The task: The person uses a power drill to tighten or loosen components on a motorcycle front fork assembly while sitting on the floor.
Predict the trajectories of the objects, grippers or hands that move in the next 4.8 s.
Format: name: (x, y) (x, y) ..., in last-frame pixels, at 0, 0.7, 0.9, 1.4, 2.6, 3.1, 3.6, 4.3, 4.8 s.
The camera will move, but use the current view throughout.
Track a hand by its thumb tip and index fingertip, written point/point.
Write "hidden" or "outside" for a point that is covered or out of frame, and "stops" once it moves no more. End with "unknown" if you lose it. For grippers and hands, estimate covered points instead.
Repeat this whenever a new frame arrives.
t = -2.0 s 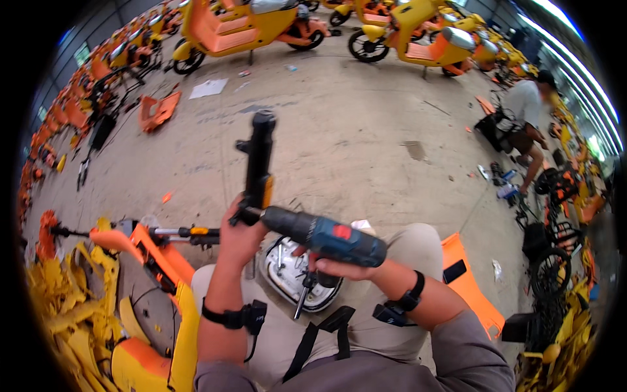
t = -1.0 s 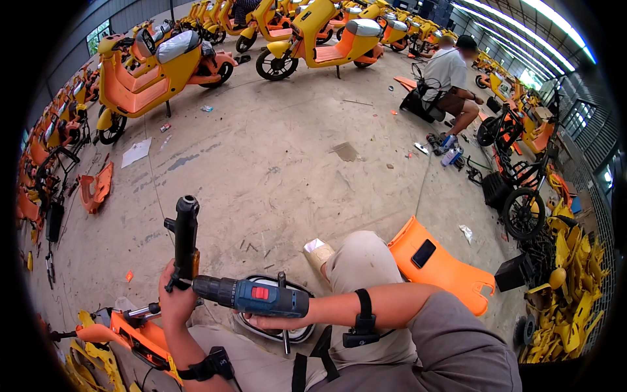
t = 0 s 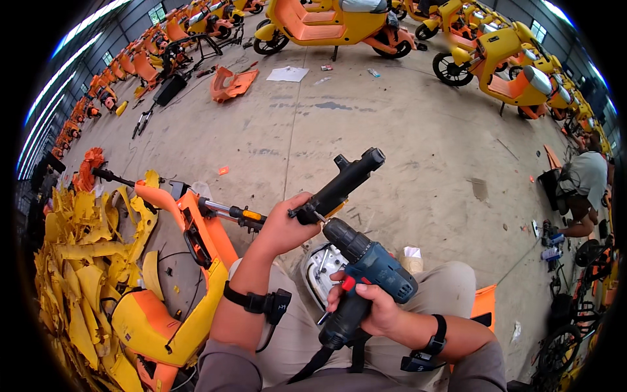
blue cordless power drill: (370, 267) (368, 254) (368, 249) (361, 245) (365, 252) (367, 251) (371, 250) stops
black fork leg with amber reflector: (328, 197) (320, 193) (317, 191) (302, 187) (305, 196) (307, 198) stops
left hand: (320, 225)/(319, 212) (315, 221)/(312, 201) (314, 221)/(310, 201) (317, 222)/(309, 207) (315, 231)/(310, 211) stops
right hand: (358, 288)/(333, 277) (364, 267)/(340, 264) (363, 266)/(340, 256) (343, 277)/(335, 247) (346, 279)/(340, 263) (347, 277)/(342, 258) (352, 276)/(346, 259) stops

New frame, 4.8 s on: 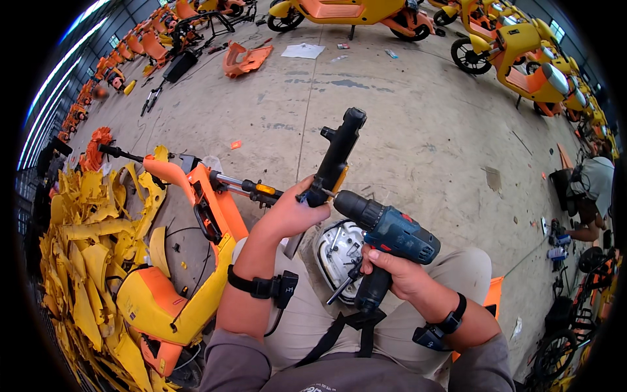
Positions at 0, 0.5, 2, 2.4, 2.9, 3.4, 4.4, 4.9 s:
blue cordless power drill: (390, 230) (389, 232) (374, 243) (369, 247) (372, 239) (373, 237) (368, 245) (376, 238)
right hand: (370, 253)/(364, 239) (370, 256)/(363, 235) (360, 268)/(352, 242) (350, 270)/(345, 249) (355, 263)/(344, 247) (355, 259)/(351, 256) (368, 256)/(346, 259) (362, 260)/(356, 263)

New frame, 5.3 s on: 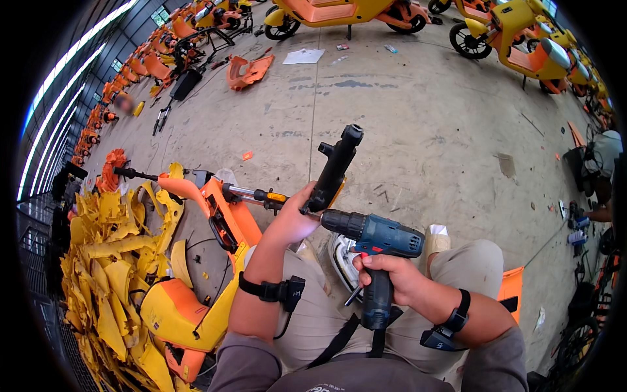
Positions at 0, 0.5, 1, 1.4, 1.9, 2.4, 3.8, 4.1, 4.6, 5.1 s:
blue cordless power drill: (377, 235) (377, 237) (378, 238) (377, 237) (377, 237) (378, 237) (404, 214) (404, 213) (396, 221) (394, 218)
black fork leg with amber reflector: (327, 184) (327, 184) (328, 185) (327, 185) (326, 184) (326, 184) (302, 177) (300, 182) (300, 189) (306, 182)
left hand: (326, 212)/(328, 192) (327, 210)/(328, 189) (327, 213)/(330, 189) (327, 212)/(328, 191) (326, 214)/(326, 183) (328, 211)/(326, 189) (322, 193)/(316, 185) (317, 193)/(316, 187) (311, 196)/(310, 189) (316, 196)/(316, 187)
right hand: (366, 259)/(359, 263) (364, 260)/(359, 264) (364, 261)/(360, 265) (364, 259)/(360, 266) (364, 260)/(360, 266) (365, 259)/(360, 266) (386, 237)/(378, 226) (389, 232)/(378, 226) (374, 237)/(372, 231) (376, 239)/(367, 222)

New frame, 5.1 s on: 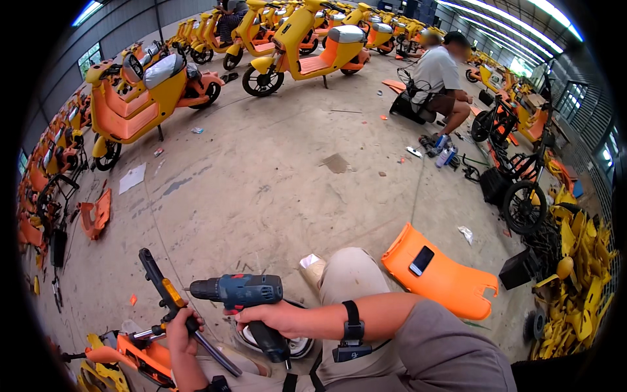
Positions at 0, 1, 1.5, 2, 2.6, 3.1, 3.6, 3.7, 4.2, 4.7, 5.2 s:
blue cordless power drill: (242, 291) (244, 287) (247, 288) (247, 302) (248, 303) (246, 308) (248, 319) (246, 325) (248, 304) (249, 299) (252, 299)
black fork leg with amber reflector: (174, 302) (182, 304) (181, 291) (190, 286) (189, 282) (186, 285) (196, 280) stops
left hand: (187, 308)/(185, 301) (188, 309)/(190, 306) (199, 302)/(201, 304) (210, 302)/(205, 296) (209, 300)/(201, 292) (205, 306)/(191, 292) (209, 306)/(200, 292) (212, 310)/(205, 294) (212, 304)/(203, 294) (213, 301)/(199, 290) (212, 302)/(199, 290)
right hand: (238, 316)/(227, 307) (237, 311)/(227, 305) (245, 314)/(236, 301) (248, 329)/(237, 315) (249, 330)/(237, 317) (246, 335)/(234, 324) (257, 331)/(235, 308) (256, 331)/(231, 308) (250, 331)/(235, 317) (253, 320)/(240, 316) (254, 322)/(242, 319)

